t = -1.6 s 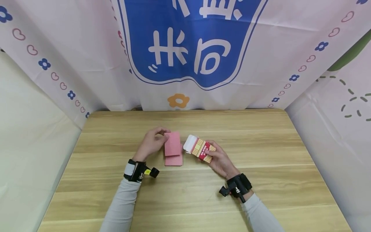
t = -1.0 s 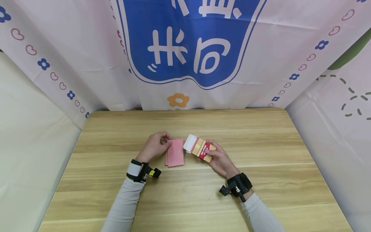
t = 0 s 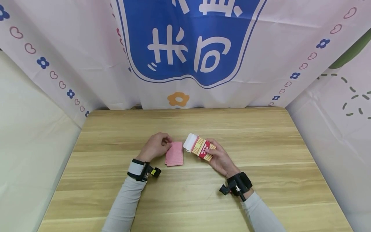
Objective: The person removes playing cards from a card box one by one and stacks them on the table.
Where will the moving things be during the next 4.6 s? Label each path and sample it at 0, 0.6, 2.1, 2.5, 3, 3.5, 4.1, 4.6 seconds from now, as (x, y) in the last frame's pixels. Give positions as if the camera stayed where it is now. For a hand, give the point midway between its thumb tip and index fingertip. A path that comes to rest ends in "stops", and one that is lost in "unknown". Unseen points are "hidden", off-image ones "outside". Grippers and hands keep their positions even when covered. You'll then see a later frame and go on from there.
pink-backed playing card: hidden hidden (193, 144) (190, 143) (187, 139) (176, 141) (176, 148) (176, 151)
left hand: (167, 144) (172, 137) (183, 145) (178, 142) (171, 136) (165, 132) (166, 139) (167, 141)

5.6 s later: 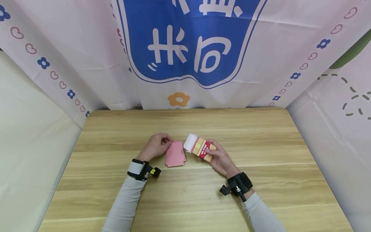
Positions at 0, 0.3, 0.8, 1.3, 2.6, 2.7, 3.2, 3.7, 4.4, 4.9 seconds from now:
pink-backed playing card: hidden hidden hidden hidden (190, 142) (188, 141) (178, 137) (169, 137) (175, 148) (174, 151)
left hand: (167, 142) (168, 139) (184, 143) (187, 148) (175, 140) (174, 138) (169, 133) (160, 129) (165, 139) (166, 142)

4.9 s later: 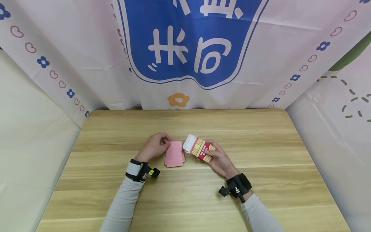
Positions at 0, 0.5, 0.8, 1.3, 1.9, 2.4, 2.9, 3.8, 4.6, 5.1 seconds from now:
pink-backed playing card: (174, 152) (173, 153) (176, 160) (176, 160) (176, 160) (176, 160) (176, 160) (176, 160) (176, 160) hidden
pink-backed playing card: hidden hidden hidden hidden hidden hidden hidden (186, 141) (171, 143) (173, 153)
left hand: (166, 143) (166, 144) (166, 145) (167, 139) (182, 141) (187, 147) (186, 146) (170, 135) (161, 131) (165, 142)

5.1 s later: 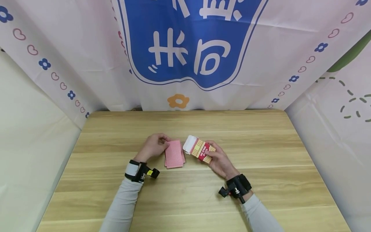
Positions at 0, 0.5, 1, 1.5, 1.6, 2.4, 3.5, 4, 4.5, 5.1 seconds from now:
pink-backed playing card: (173, 153) (174, 154) (174, 155) (175, 161) stops
pink-backed playing card: hidden hidden hidden hidden hidden hidden (190, 145) (182, 139) (172, 140) (173, 151)
left hand: (165, 143) (166, 144) (166, 145) (169, 141) (172, 139) (187, 149) (179, 143) (168, 134) (161, 132) (166, 140)

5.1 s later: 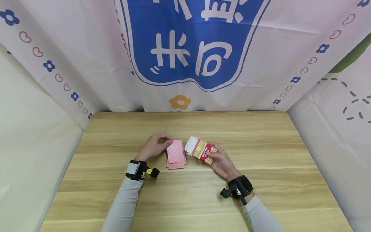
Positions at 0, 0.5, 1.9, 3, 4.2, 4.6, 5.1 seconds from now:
pink-backed playing card: (175, 151) (175, 156) (177, 161) stops
pink-backed playing card: hidden hidden hidden hidden (192, 145) (183, 139) (174, 140)
left hand: (168, 141) (169, 145) (171, 139) (189, 149) (180, 141) (169, 134) (163, 132)

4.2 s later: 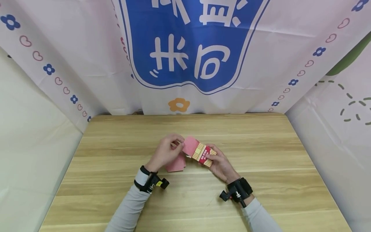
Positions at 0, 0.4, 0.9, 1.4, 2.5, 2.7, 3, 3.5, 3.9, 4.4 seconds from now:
pink-backed playing card: (190, 146) (181, 141) (172, 142) (173, 150) (174, 158) (174, 158) (177, 165) stops
left hand: (179, 144) (169, 136) (163, 134) (165, 141) (168, 148) (168, 148) (168, 148) (174, 144) (187, 150) (187, 151)

